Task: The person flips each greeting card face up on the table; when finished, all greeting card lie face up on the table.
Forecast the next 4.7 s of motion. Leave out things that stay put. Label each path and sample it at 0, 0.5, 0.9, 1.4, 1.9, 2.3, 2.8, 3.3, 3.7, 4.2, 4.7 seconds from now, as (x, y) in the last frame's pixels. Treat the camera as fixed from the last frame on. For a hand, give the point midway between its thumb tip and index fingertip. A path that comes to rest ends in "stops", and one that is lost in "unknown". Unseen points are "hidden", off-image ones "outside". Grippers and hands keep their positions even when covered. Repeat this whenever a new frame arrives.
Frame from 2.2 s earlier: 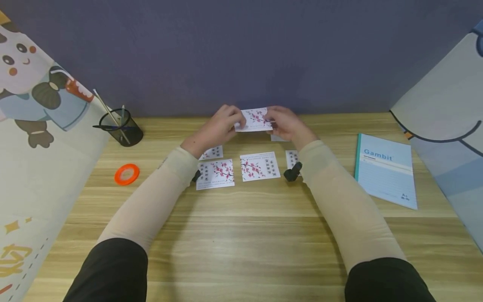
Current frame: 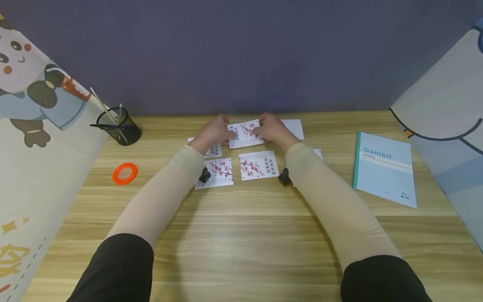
left hand: (233, 128) (235, 130) (236, 131) (237, 134) (243, 128) (269, 122) (277, 127) (278, 127) (276, 127) (275, 128) (272, 122)
right hand: (258, 125) (256, 129) (256, 130) (257, 132) (271, 117) (294, 117) (304, 120) (302, 130) stops

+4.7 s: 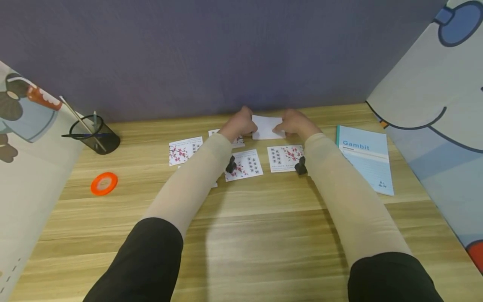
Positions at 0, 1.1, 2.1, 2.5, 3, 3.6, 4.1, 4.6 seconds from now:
white greeting card with pink blossoms: (268, 128) (269, 125) (269, 114) (267, 111) (269, 106) (273, 105) (272, 113) (269, 114)
left hand: (253, 122) (254, 119) (257, 113) (254, 112) (256, 114) (257, 113) (255, 114) (254, 104)
right hand: (282, 128) (284, 122) (285, 105) (283, 103) (284, 99) (288, 98) (283, 104) (283, 108)

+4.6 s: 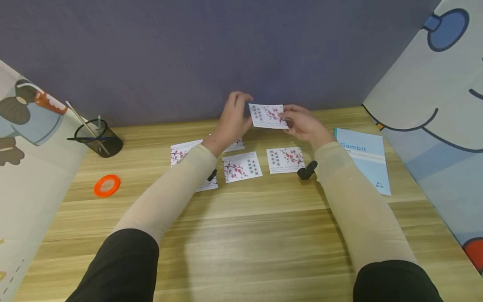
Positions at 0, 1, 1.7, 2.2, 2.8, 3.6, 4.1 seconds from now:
white greeting card with pink blossoms: (268, 117) (268, 119) (269, 128) (272, 131) stops
left hand: (253, 107) (256, 111) (257, 129) (261, 139) stops
right hand: (281, 111) (282, 115) (282, 119) stops

